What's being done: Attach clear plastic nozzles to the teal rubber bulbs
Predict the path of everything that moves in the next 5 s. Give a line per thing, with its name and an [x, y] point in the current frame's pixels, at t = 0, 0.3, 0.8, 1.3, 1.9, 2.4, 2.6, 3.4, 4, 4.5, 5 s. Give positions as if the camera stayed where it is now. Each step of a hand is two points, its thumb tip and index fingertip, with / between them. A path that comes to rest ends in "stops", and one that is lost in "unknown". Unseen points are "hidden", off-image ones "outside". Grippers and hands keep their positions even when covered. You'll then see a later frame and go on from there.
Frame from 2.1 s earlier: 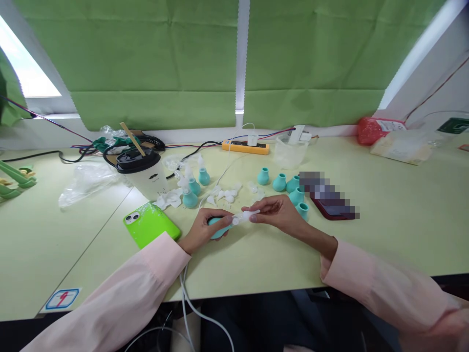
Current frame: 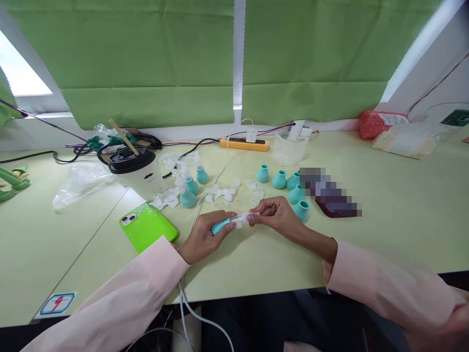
teal rubber bulb: [221, 227] [221, 227] [222, 230] [212, 181] [232, 174] stops
clear nozzle with white tip: [243, 219] [244, 218] [245, 217] [225, 160] [229, 157] stops
clear plastic nozzle base: hidden hidden hidden hidden hidden hidden hidden hidden [218, 200] [240, 214] [238, 221]
left hand: [235, 224]/[240, 219] [237, 227]/[241, 218] [237, 230]/[234, 219] [224, 176]/[219, 170] [232, 168]/[229, 153] [229, 187]/[235, 179] [219, 197]/[229, 190] [214, 191]/[222, 184] [219, 200]/[227, 188] [243, 219]/[241, 205] [244, 225]/[241, 215]
right hand: [248, 223]/[258, 221] [250, 223]/[260, 220] [252, 214]/[248, 210] [254, 210]/[252, 198] [247, 226]/[243, 216] [243, 237]/[240, 239] [243, 235]/[239, 238] [233, 223]/[223, 214] [238, 210]/[233, 209] [247, 212]/[239, 213] [248, 213]/[243, 215]

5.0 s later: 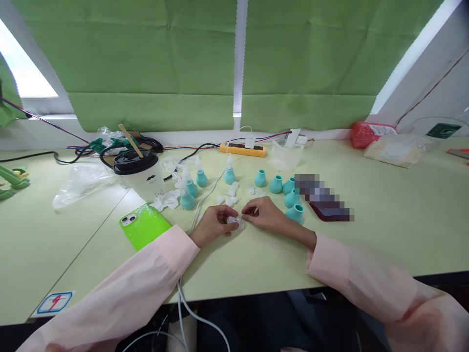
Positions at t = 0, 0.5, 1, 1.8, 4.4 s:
teal rubber bulb: [295, 214] [295, 214] [295, 214] [295, 214] [276, 205]
left hand: [242, 226]/[239, 218] [240, 229]/[241, 220] [240, 231]/[242, 221] [241, 227]/[241, 217] [282, 203]/[285, 194]
right hand: [245, 215]/[241, 217] [244, 222]/[242, 215] [245, 225]/[241, 220] [246, 224]/[241, 219] [248, 208]/[243, 225]

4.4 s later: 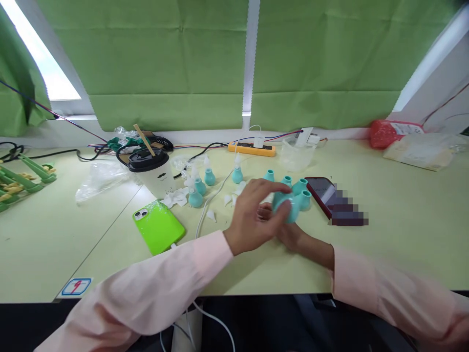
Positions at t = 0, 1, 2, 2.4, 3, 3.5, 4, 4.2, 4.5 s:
teal rubber bulb: [286, 205] [230, 235] [232, 236] [233, 234] [231, 228] [233, 233] [220, 215] [220, 220] [221, 223]
clear plastic nozzle base: hidden [248, 230] [246, 234] [247, 232] [253, 225] [256, 233] [228, 202] [230, 205] [233, 206]
left hand: [292, 204]/[295, 194] [239, 220]/[233, 236] [240, 214]/[238, 231] [237, 214]/[238, 228] [245, 235]/[246, 223] [249, 246]/[251, 229] [227, 207]/[229, 206] [228, 209]/[229, 206] [230, 208]/[232, 201]
right hand: [256, 207]/[251, 225] [250, 237]/[247, 228] [243, 236]/[245, 237] [244, 229]/[252, 240] [254, 233]/[258, 231] [255, 243]/[253, 233] [262, 206]/[260, 194] [266, 206]/[262, 201] [263, 210]/[256, 199]

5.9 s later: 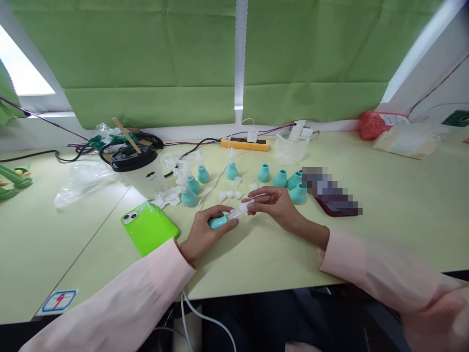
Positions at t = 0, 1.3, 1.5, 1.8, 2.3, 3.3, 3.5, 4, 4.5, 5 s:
teal rubber bulb: [218, 222] [219, 228] [218, 226] [214, 209] [193, 204] [188, 210] stops
clear plastic nozzle base: [234, 214] [233, 221] [234, 219] [222, 196] [200, 191] [185, 198] stops
translucent white nozzle tip: [245, 207] [244, 217] [243, 214] [227, 186] [205, 181] [182, 191] [178, 192] stops
clear plastic nozzle base: hidden [249, 200] [249, 200] [249, 200] [249, 200] [249, 200] [250, 199] [252, 206] [246, 213] [246, 216]
left hand: [237, 221]/[234, 213] [238, 227]/[237, 215] [235, 223]/[234, 219] [223, 207]/[217, 199] [203, 198]/[195, 198] [210, 204]/[210, 201] [223, 222]/[230, 216] [218, 217]/[222, 210] [237, 214]/[239, 211] [239, 220]/[244, 215]
right hand: [249, 207]/[248, 198] [248, 222]/[245, 214] [248, 217]/[244, 209] [250, 206]/[247, 200] [241, 230]/[236, 223] [254, 201]/[248, 185] [254, 203]/[247, 191] [251, 211]/[247, 204] [248, 217]/[244, 212] [248, 216]/[242, 216]

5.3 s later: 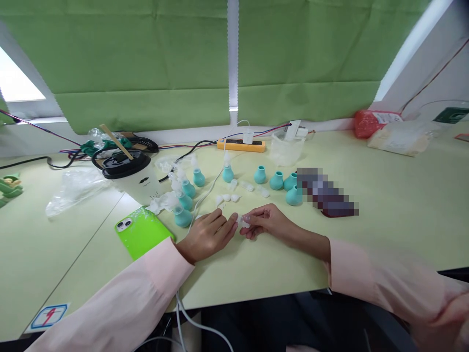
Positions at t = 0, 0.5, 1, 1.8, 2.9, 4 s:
teal rubber bulb: [295, 197] [295, 197] [295, 197] [291, 197] [260, 222] [257, 225]
right hand: [245, 218]/[240, 224] [244, 221]/[241, 230] [250, 203]/[245, 213] [290, 198]/[290, 194] [248, 229]/[250, 219] [244, 242]/[247, 233]

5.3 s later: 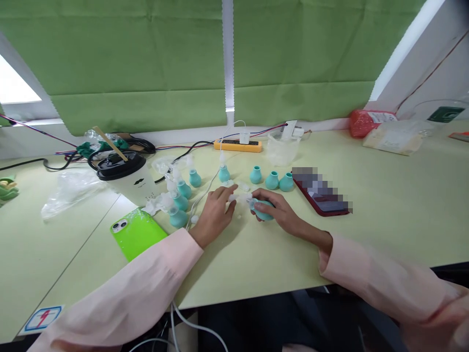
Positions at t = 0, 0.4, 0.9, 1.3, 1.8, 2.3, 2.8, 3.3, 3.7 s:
teal rubber bulb: [264, 210] [260, 213] [257, 217] [256, 219] [256, 220] [256, 219] [215, 216] [212, 210] [206, 210]
clear plastic nozzle base: [251, 202] [244, 208] [244, 209] [243, 212] [241, 211] [240, 210] [217, 203] [210, 197] hidden
translucent white nozzle tip: [232, 198] [232, 203] [235, 207] [234, 209] [233, 208] [233, 207] [219, 193] [207, 188] hidden
left hand: [233, 201]/[238, 191] [229, 206]/[233, 198] [229, 208]/[231, 204] [229, 207]/[233, 208] [230, 209]/[234, 206] [232, 208]/[235, 205] [221, 197]/[222, 190] [212, 192]/[213, 181] [216, 203]/[222, 189]
right hand: [254, 204]/[251, 203] [247, 213]/[244, 212] [246, 217]/[248, 207] [244, 219]/[246, 210] [242, 217]/[243, 218] [242, 216]/[242, 220] [259, 187]/[253, 183] [259, 196]/[255, 192] [254, 198]/[251, 192]

